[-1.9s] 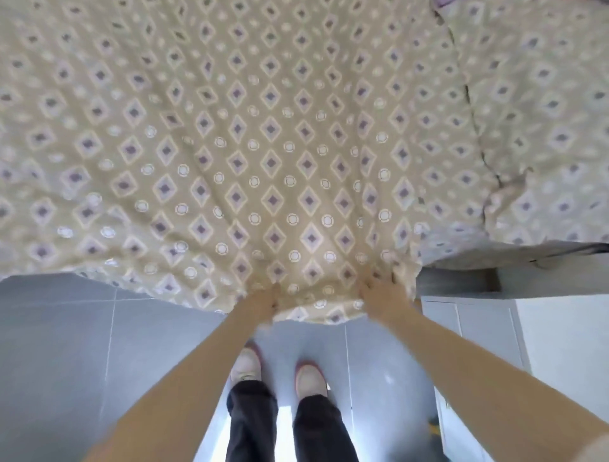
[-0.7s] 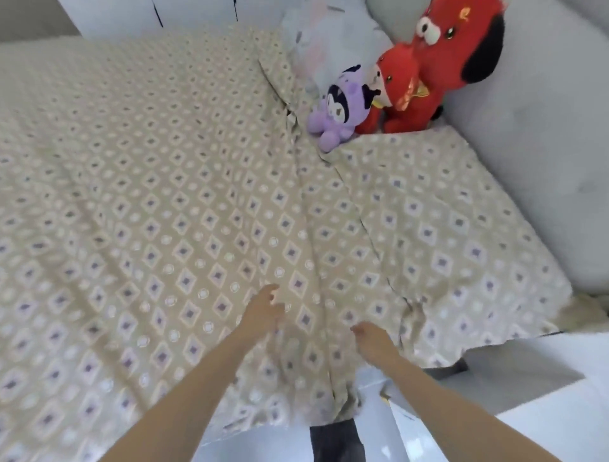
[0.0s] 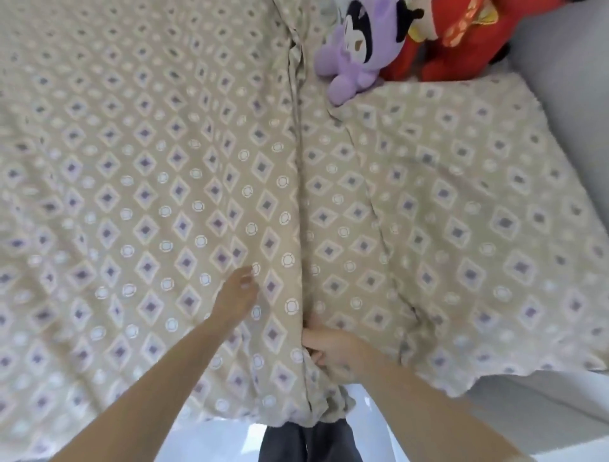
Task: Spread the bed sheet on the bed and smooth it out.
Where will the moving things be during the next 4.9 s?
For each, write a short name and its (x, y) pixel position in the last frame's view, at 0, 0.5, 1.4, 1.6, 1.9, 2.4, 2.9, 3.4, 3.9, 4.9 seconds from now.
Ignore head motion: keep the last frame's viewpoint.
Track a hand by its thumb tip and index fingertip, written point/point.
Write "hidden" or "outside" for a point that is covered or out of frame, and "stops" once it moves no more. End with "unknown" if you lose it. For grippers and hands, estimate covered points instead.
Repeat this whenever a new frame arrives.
beige diamond-patterned bed sheet: (147, 200) (140, 195) (226, 202) (252, 211) (259, 218) (270, 248) (260, 260) (287, 282) (242, 255) (188, 157)
left hand: (252, 284)/(252, 266) (246, 302)/(247, 282) (384, 333)/(381, 307) (392, 350)/(387, 316) (396, 372)/(402, 333) (385, 377)/(395, 359) (360, 373)/(377, 354) (374, 389)/(394, 383) (361, 361)/(375, 348) (275, 205)/(286, 192)
right hand: (288, 336)/(288, 337) (290, 347)/(299, 334) (436, 398)/(438, 391) (471, 403)/(468, 388) (486, 403)/(500, 419) (471, 385)/(473, 394) (451, 426)/(446, 414) (488, 423)/(491, 431) (442, 352)/(443, 333) (344, 162)/(359, 159)

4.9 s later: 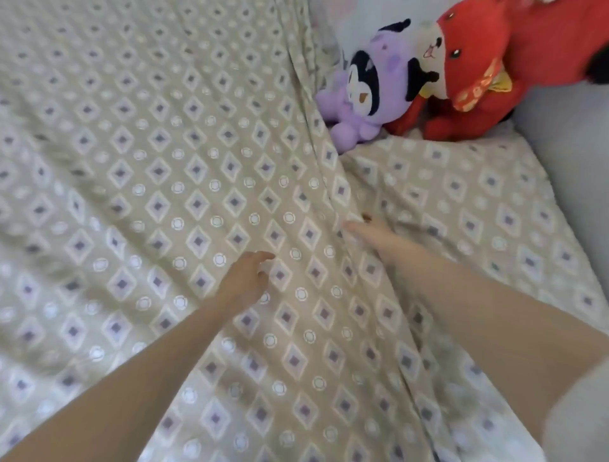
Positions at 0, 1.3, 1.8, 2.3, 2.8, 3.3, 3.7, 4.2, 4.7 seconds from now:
beige diamond-patterned bed sheet: (162, 200) (182, 177) (189, 208) (217, 252) (265, 300) (308, 346) (299, 353) (233, 360) (187, 353)
left hand: (259, 269)/(273, 251) (268, 242)/(282, 225) (276, 293)/(289, 273) (317, 363)/(327, 338) (408, 394)/(409, 376) (459, 400)/(455, 408) (428, 410)/(423, 407) (342, 413)/(331, 394) (277, 414)/(280, 423)
right hand: (341, 222)/(357, 216) (376, 195)/(390, 181) (398, 276)/(413, 242) (454, 388)/(453, 373) (454, 436)/outside outside outside outside outside

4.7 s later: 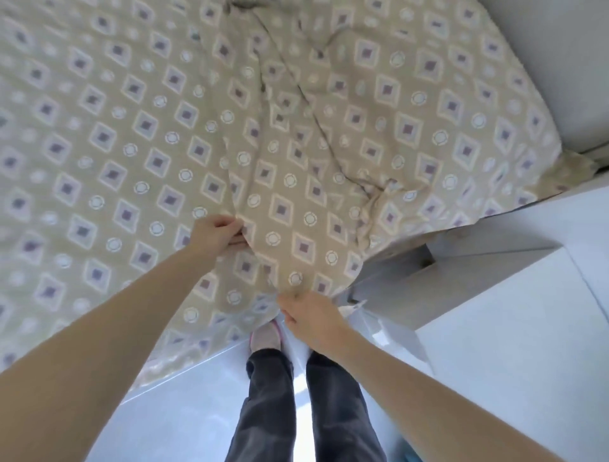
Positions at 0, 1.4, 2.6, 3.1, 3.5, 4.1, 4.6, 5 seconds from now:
beige diamond-patterned bed sheet: (124, 162) (89, 134) (92, 120) (87, 78) (79, 64) (76, 62) (60, 24) (60, 35)
left hand: (241, 223)/(244, 226) (229, 168)/(230, 173) (203, 111)/(210, 126) (199, 80)/(210, 93) (201, 89)/(209, 93) (169, 76)/(175, 84) (183, 29)/(184, 41) (152, 29)/(150, 29)
right hand: (290, 306)/(286, 304) (299, 162)/(298, 168) (284, 118)/(282, 128) (255, 71)/(256, 78) (254, 64)/(253, 68) (265, 60)/(259, 66) (222, 15)/(230, 30) (238, 16)/(239, 25)

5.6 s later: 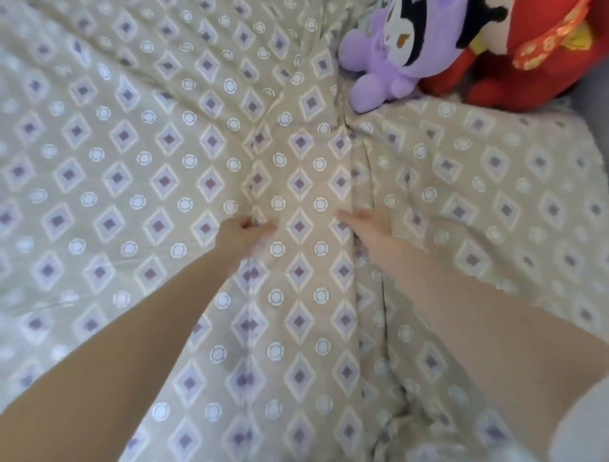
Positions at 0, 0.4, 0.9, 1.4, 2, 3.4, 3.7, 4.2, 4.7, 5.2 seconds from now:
beige diamond-patterned bed sheet: (162, 171) (146, 267) (135, 346) (140, 389) (107, 420) (142, 81) stops
left hand: (279, 219)/(254, 224) (280, 342)/(248, 355) outside outside outside unknown
right hand: (331, 212)/(338, 217) (328, 345)/(333, 337) (331, 453)/(338, 429) outside outside unknown

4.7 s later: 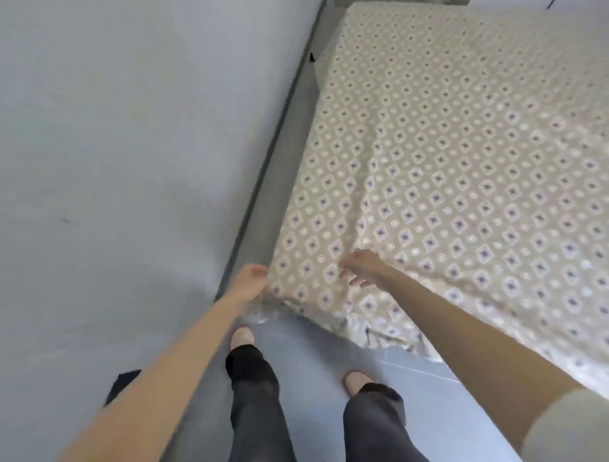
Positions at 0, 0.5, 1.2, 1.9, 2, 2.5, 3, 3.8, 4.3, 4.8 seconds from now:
beige diamond-patterned bed sheet: (466, 162) (466, 162) (377, 246) (369, 245) (365, 245) (365, 243) (528, 174) stops
left hand: (265, 279)/(272, 276) (246, 275)/(251, 267) (268, 290)/(257, 287) (237, 286)/(235, 287) (241, 287)/(240, 288) (263, 290)/(256, 283) (233, 242)/(240, 238) (140, 23)/(155, 16) outside outside
right hand: (346, 264)/(342, 268) (313, 295)/(312, 300) (335, 315)/(336, 318) (319, 330)/(318, 326) (318, 327)/(318, 325) (308, 314)/(317, 311) (282, 267)/(284, 261) (222, 32)/(227, 26) outside outside

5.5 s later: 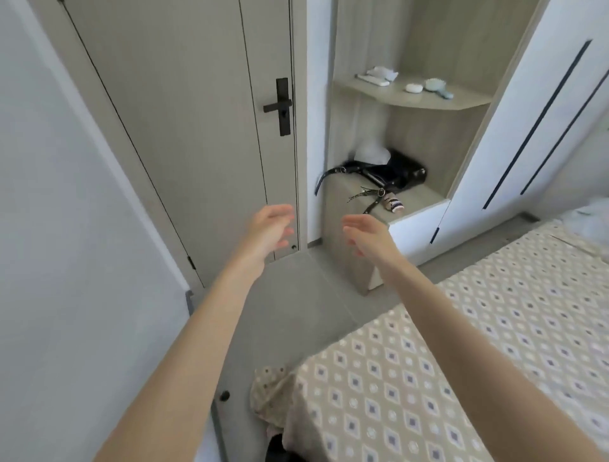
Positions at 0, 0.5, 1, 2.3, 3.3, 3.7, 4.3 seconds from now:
left hand: (286, 218)/(294, 208) (297, 116)/(303, 111) (371, 81)/(378, 78) outside outside outside outside
right hand: (347, 227)/(341, 218) (337, 140)/(337, 135) (393, 114)/(399, 112) outside outside outside outside

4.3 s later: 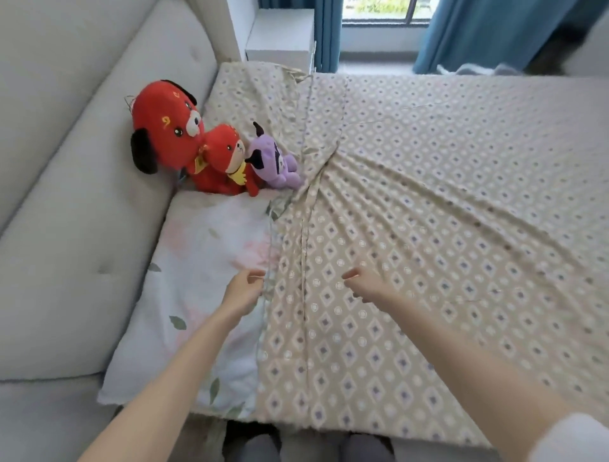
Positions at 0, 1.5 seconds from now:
beige diamond-patterned bed sheet: (438, 238) (402, 305)
left hand: (257, 280)/(262, 273) (278, 339)/(282, 335)
right hand: (355, 287)/(355, 286) (310, 406)/(301, 411)

